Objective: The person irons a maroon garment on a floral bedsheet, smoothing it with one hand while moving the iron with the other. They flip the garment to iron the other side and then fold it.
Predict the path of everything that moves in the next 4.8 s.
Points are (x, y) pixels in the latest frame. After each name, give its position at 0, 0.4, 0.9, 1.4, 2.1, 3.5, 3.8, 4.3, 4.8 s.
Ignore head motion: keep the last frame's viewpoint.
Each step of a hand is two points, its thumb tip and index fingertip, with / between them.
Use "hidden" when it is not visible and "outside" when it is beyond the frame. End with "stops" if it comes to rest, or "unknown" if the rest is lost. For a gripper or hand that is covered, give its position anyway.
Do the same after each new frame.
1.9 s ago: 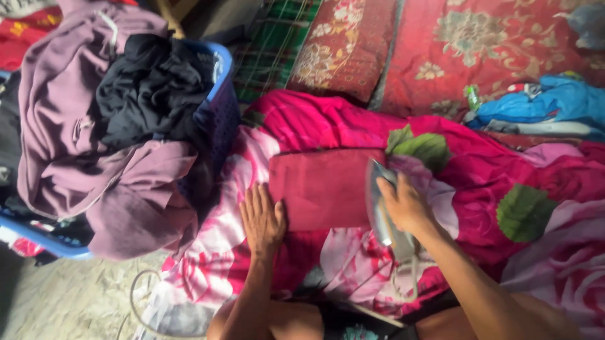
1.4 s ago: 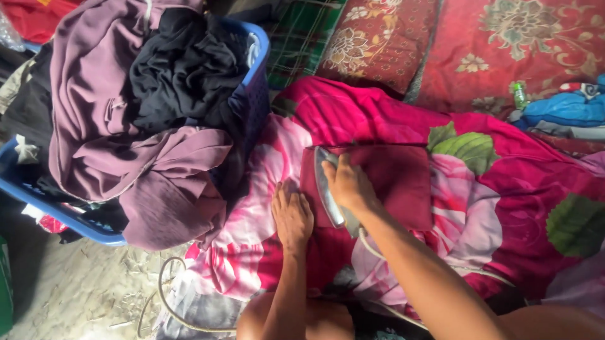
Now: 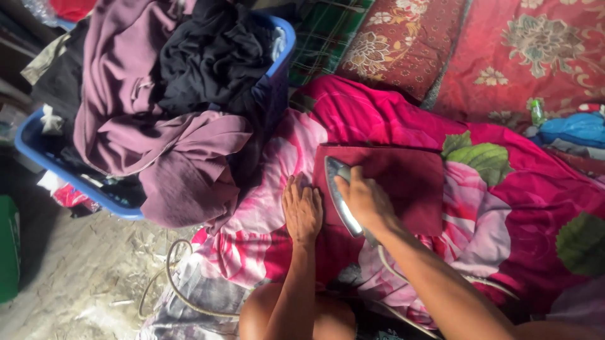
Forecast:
grey electric clothes iron: (349, 199) (399, 200) (400, 205) (413, 194) (429, 219) (437, 214) (363, 201) (418, 210) (427, 199)
left hand: (317, 190)/(312, 196) (318, 190)/(312, 194) (365, 180)/(360, 158) (360, 182)/(348, 156) (359, 184)/(347, 157) (331, 174)/(322, 153) (328, 187)/(322, 164) (332, 187)/(325, 166) (353, 181)/(347, 159)
right hand: (338, 179)/(355, 174) (397, 172)/(413, 174) (394, 180)/(408, 182) (417, 165)/(430, 171) (430, 188)/(442, 196) (437, 182)/(449, 189) (354, 179)/(370, 176) (420, 179)/(436, 181) (434, 163)/(445, 173)

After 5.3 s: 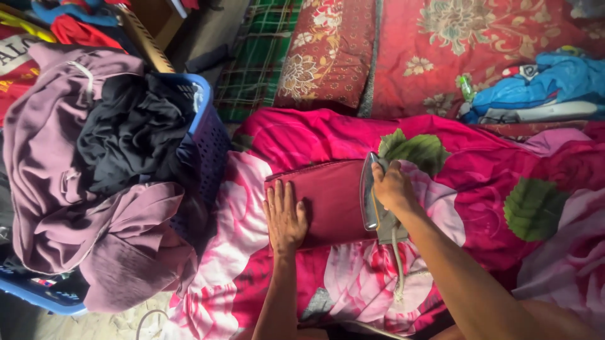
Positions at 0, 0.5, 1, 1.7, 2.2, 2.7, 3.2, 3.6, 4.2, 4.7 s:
grey electric clothes iron: (382, 199) (328, 212) (372, 206) (377, 201) (313, 212) (311, 210) (362, 211) (373, 214) (319, 219) (398, 218)
left hand: (301, 205)/(289, 183) (289, 204)/(280, 185) (290, 204)/(280, 184) (288, 205)/(276, 187) (284, 210)/(274, 191) (285, 211)/(274, 191) (286, 211)/(274, 192) (283, 211)/(271, 192) (278, 216)/(267, 196) (279, 215)/(269, 197)
right hand: (376, 163)/(390, 170) (315, 188)/(332, 184) (368, 174)/(384, 173) (365, 165)/(379, 178) (301, 184)/(312, 200) (297, 186)/(313, 198) (352, 184)/(370, 184) (358, 183)/(373, 196) (302, 198)/(321, 197) (390, 186)/(407, 188)

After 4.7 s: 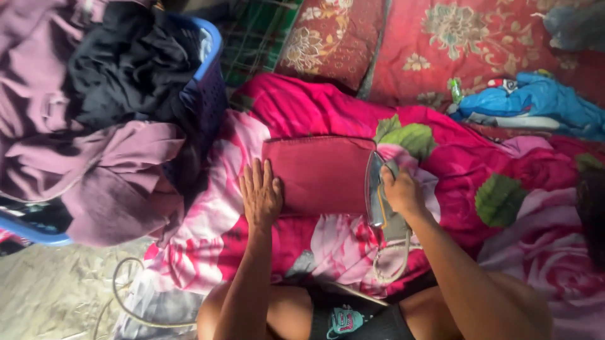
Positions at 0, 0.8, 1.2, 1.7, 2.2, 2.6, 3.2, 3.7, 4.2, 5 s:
grey electric clothes iron: (386, 198) (392, 194) (313, 181) (376, 188) (377, 173) (322, 177) (369, 191) (374, 195) (322, 182) (408, 192)
left hand: (276, 180)/(267, 161) (267, 214)/(250, 197) (283, 177)/(272, 159) (284, 178)/(273, 159) (286, 178)/(273, 158) (287, 171)/(282, 149) (288, 173)/(282, 151) (288, 173)/(282, 150) (276, 176)/(266, 156) (280, 175)/(248, 172)
right hand: (384, 167)/(397, 173) (400, 170)/(412, 169) (301, 162)/(316, 163) (375, 159)/(387, 164) (369, 145)/(383, 160) (315, 153)/(329, 154) (368, 163)/(380, 168) (375, 165)/(386, 173) (318, 157)/(330, 167) (411, 163)/(416, 182)

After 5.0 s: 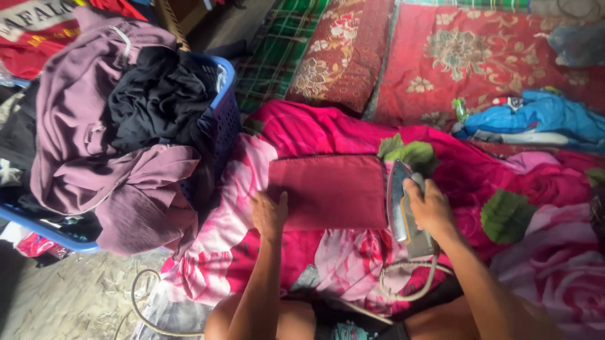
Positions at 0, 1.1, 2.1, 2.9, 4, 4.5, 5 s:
grey electric clothes iron: (407, 208) (502, 197) (385, 200) (422, 203) (421, 204) (366, 195) (412, 210)
folded maroon garment: (327, 193) (381, 192) stops
left hand: (287, 193)/(258, 191) (431, 198)/(420, 186) (349, 195)/(345, 174) (352, 194)/(346, 174) (337, 204)/(330, 183) stops
right hand: (409, 179)/(416, 198) (529, 164)/(529, 186) (383, 174)/(397, 177) (426, 174)/(442, 180) (421, 171)/(429, 180) (360, 173)/(375, 175) (410, 181)/(426, 186)

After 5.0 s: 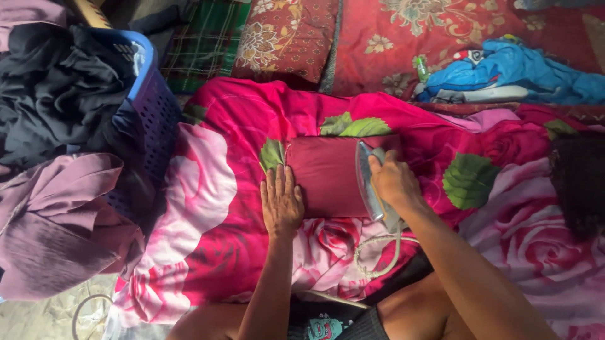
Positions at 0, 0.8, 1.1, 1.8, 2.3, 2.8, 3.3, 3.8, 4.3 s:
grey electric clothes iron: (377, 186) (390, 175) (392, 194) (320, 187) (392, 182) (396, 181) (401, 194) (432, 144) (437, 144)
left hand: (297, 189)/(288, 168) (325, 170)/(314, 146) (324, 170)/(313, 145) (291, 178)/(284, 179) (288, 177)/(283, 181) (286, 179)/(281, 182) (284, 185)/(277, 180) (304, 182)/(280, 180) (301, 169)/(280, 177)
right hand: (372, 156)/(390, 159) (392, 142)/(406, 149) (390, 163)/(405, 169) (308, 164)/(325, 162) (389, 152)/(409, 153) (402, 144)/(414, 153) (403, 171)/(413, 176) (463, 144)/(463, 133) (457, 151)/(455, 147)

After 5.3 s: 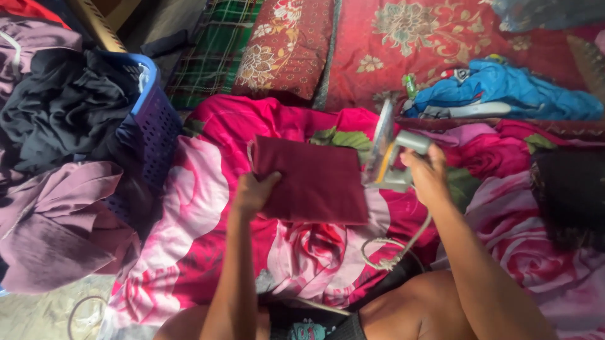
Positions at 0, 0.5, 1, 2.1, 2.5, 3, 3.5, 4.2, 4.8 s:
grey electric clothes iron: (392, 152) (381, 171) (378, 167) (398, 153) stops
folded maroon garment: (309, 181) (272, 190) (262, 191) outside outside outside outside outside hidden
left hand: (278, 176)/(269, 180) (246, 171)/(235, 172) (251, 170)/(245, 168) (559, 179)/(553, 175) (577, 207)/(549, 193) (590, 193)/(556, 177) (597, 200)/(561, 179) (524, 202)/(503, 182) (286, 189)/(283, 180)
right hand: (403, 155)/(407, 151) (389, 179)/(391, 163) (394, 177)/(404, 155) outside outside outside outside outside (414, 152)/(416, 156)

